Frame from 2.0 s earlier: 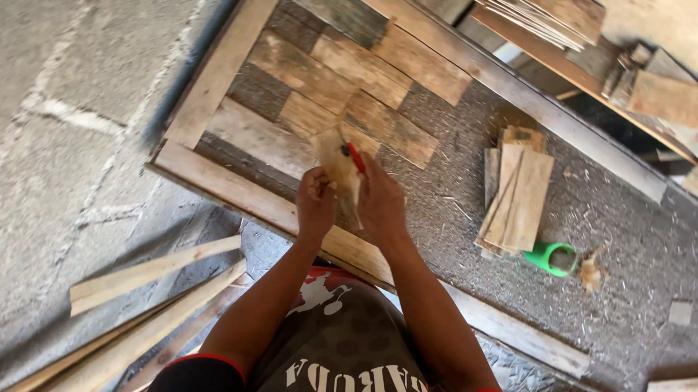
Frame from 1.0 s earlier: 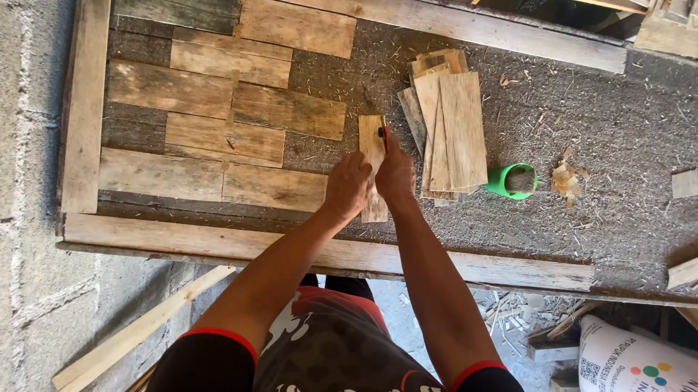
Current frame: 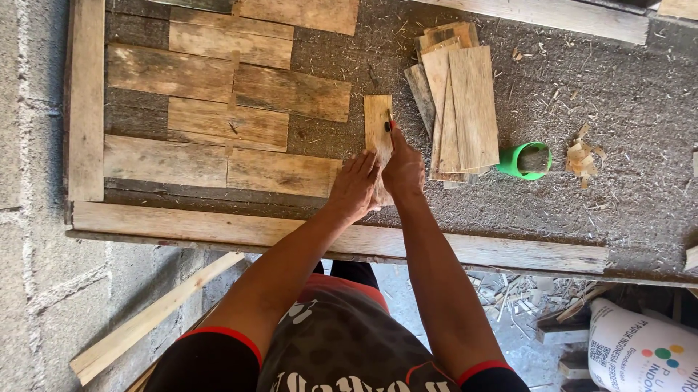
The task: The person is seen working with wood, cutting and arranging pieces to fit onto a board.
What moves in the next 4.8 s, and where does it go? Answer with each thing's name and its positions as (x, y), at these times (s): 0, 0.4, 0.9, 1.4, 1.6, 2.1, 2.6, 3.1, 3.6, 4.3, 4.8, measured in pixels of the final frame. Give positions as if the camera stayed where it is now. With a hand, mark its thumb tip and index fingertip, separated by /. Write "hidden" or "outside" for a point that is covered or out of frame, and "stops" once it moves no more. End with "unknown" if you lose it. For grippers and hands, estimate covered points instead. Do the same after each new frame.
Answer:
red utility knife: (392, 131) (390, 134) (390, 140) (390, 145) (390, 148) (390, 153) (389, 161) (390, 168) (392, 177) (392, 190) (393, 198)
right hand: (400, 160)/(398, 124) (397, 163)/(395, 130) (394, 167)/(394, 136) (397, 171)/(394, 142) (396, 178)/(395, 146) (394, 178)/(393, 150) (395, 186)/(394, 159) (394, 195)/(395, 169) (394, 203)/(393, 174) (398, 215)/(395, 186) (399, 223)/(397, 197)

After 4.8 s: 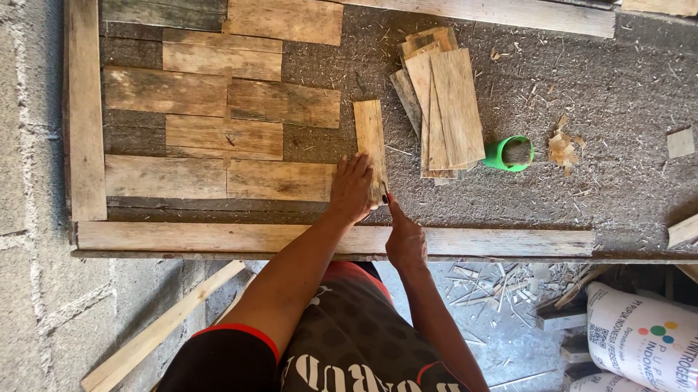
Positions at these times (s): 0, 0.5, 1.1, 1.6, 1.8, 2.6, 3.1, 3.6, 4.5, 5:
narrow light wood slat: (370, 151) (369, 151) (367, 154) (368, 153) (368, 153) (365, 157) (368, 158) (369, 159) (362, 157) (304, 195)
red utility knife: (388, 200) (390, 206) (389, 219) (393, 228) (414, 220) (423, 209) stops
left hand: (373, 205)/(369, 163) (374, 204)/(369, 163) (374, 204)/(368, 164) (374, 205)/(369, 165) (377, 207)/(370, 163) (363, 211)/(369, 199) (366, 211)/(367, 200) (381, 186)/(369, 172) (354, 167)/(353, 166) (310, 202)/(306, 204)
right hand: (396, 225)/(392, 199) (397, 233)/(393, 209) (396, 246)/(392, 215) (405, 259)/(399, 229) (419, 246)/(414, 218) (385, 195)/(390, 187) (387, 198)/(390, 193) (500, 278)/(503, 278) (449, 228)/(455, 217) (354, 208)/(356, 203)

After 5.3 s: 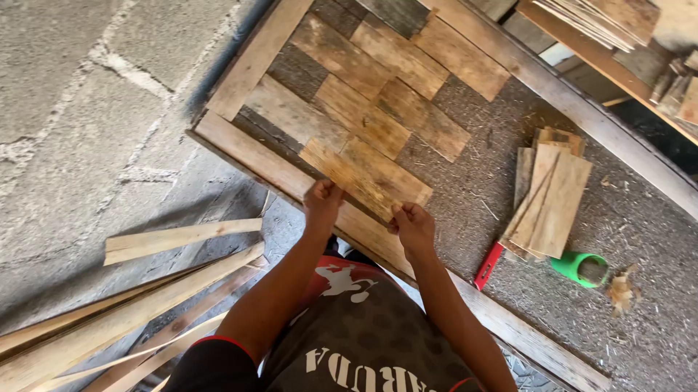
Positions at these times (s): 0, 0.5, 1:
narrow light wood slat: (349, 181) (318, 167) (320, 167)
left hand: (344, 187)/(341, 186) (267, 166)/(266, 151) (272, 168)/(275, 149)
right hand: (397, 206)/(396, 209) (363, 187)/(364, 191) (363, 189)/(365, 193)

